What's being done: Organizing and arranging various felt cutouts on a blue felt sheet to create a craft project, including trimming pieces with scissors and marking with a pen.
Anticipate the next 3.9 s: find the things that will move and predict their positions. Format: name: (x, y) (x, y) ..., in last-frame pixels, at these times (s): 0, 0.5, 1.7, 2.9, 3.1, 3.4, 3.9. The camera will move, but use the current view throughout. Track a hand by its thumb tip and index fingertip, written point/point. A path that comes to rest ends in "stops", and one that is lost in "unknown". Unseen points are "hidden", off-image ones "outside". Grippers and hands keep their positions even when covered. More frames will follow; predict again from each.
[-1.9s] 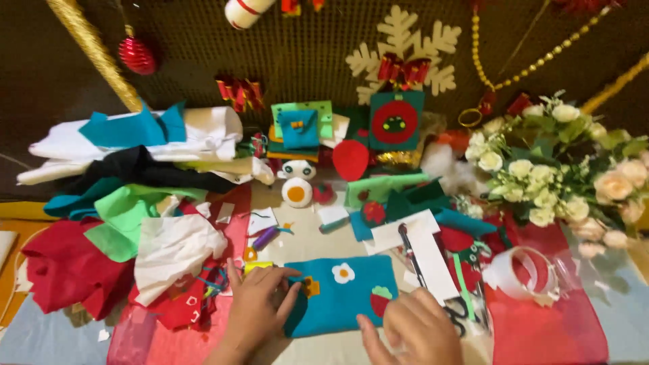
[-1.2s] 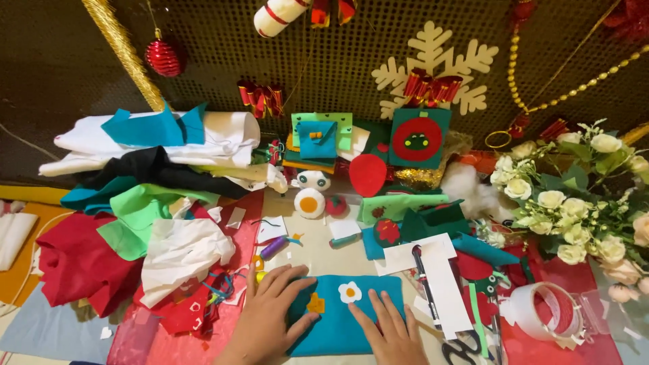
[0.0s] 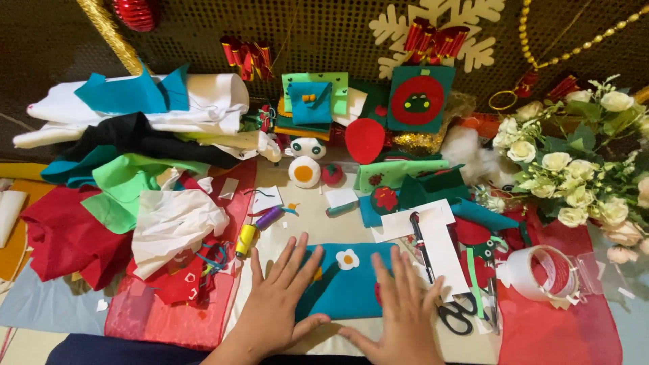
black and white marker pen: (422, 246) (422, 246) (422, 246) (401, 286) (409, 292) stops
left hand: (332, 315)/(324, 251) (324, 306)/(307, 242) (285, 273)/(281, 245) (314, 302)/(306, 244) (327, 320)/(328, 263) outside/(367, 306) outside/(375, 312)
right hand: (339, 321)/(376, 253) (386, 300)/(385, 287) (438, 272)/(444, 276) (390, 295)/(393, 286) (394, 295)/(396, 292) (392, 291)/(395, 290) (394, 294)/(394, 297)

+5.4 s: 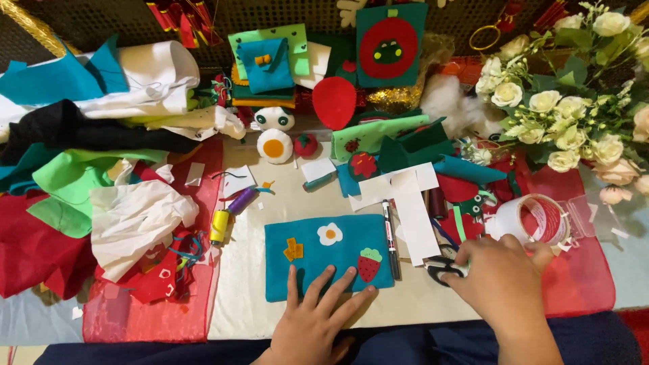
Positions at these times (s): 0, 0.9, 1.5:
black-handled scissors: (441, 266) (447, 239) (413, 227)
right hand: (442, 278)/(459, 268) (469, 258)/(472, 231) (430, 233)/(437, 217)

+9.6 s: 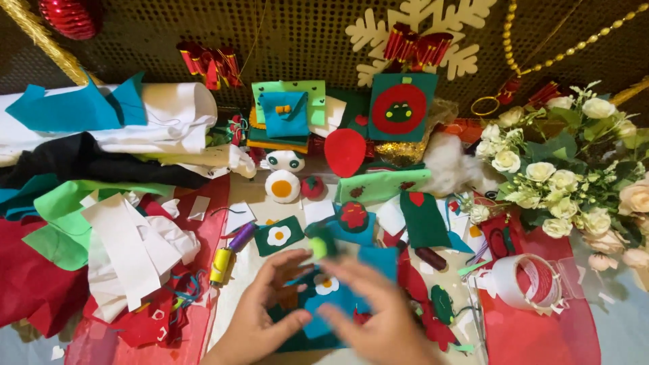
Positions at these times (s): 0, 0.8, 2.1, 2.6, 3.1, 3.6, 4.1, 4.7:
dark green felt with lime heart: (318, 246) (250, 252) (277, 257) (241, 273) (203, 255) (199, 256) (199, 256) hidden
small blue felt card with red motif: (376, 264) (366, 259) (358, 252) (236, 253) (203, 234) (197, 229) stops
small blue felt card with red dot: (353, 229) (353, 229) (353, 229) (353, 229) (353, 229) (341, 227) (373, 209) (240, 230)
left hand: (307, 306)/(302, 254) (257, 273)/(247, 257) (260, 263)/(265, 248) (237, 254)/(239, 241) (214, 245)/(184, 210) (271, 276)/(273, 242) (266, 263)/(273, 238) (213, 245)/(226, 213)
right hand: (331, 299)/(325, 261) (369, 271)/(370, 248) (381, 261)/(381, 239) (338, 275)/(350, 237) (352, 236)/(363, 223) (341, 240)/(348, 209) (393, 223)/(387, 224) (388, 177)/(397, 152)

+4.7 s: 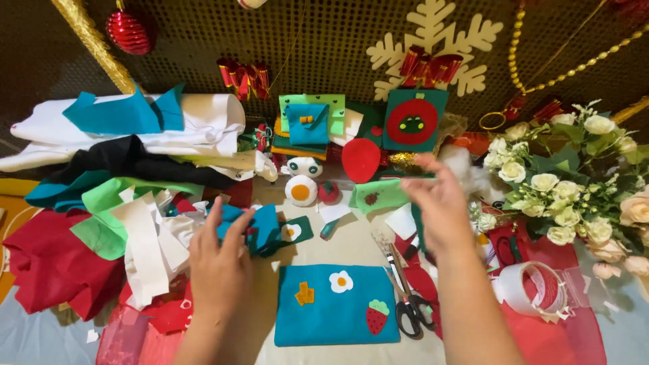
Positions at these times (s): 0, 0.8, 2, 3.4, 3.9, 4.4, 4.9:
teal felt pouch with red circle: (414, 121) (317, 259) (256, 222) (259, 220) (262, 230) (264, 231) (274, 226)
light green felt with ladybugs: (383, 195) (383, 195) (405, 214) (422, 191) (422, 191) (422, 191) (401, 222)
dark green felt with heart patch: hidden hidden (390, 187) (390, 187) (390, 187) (390, 187) (392, 207)
red oval felt cutout: (360, 160) (360, 160) (360, 160) (359, 163) (328, 140) (303, 102) (303, 102)
left hand: (240, 242)/(253, 213) (310, 285)/(308, 253) (255, 244)/(251, 220) (259, 242)/(249, 215) (273, 246)/(248, 212) (278, 253)/(265, 221) (267, 230)/(270, 209)
right hand: (402, 183)/(410, 162) (334, 277)/(339, 256) (413, 230)/(406, 220) (377, 201)/(363, 167) (347, 204)/(353, 154) (414, 218)/(408, 187) (414, 226)/(406, 221)

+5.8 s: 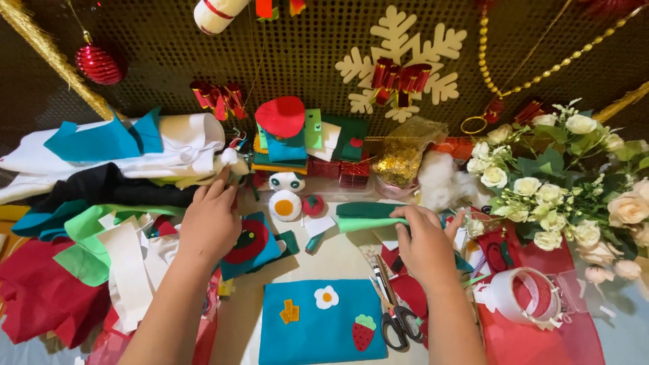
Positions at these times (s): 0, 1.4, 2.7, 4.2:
dark green felt with heart patch: (373, 210) outside outside outside
left hand: (233, 204)/(235, 182) outside/(339, 359) outside outside
right hand: (399, 227)/(392, 224) outside outside outside

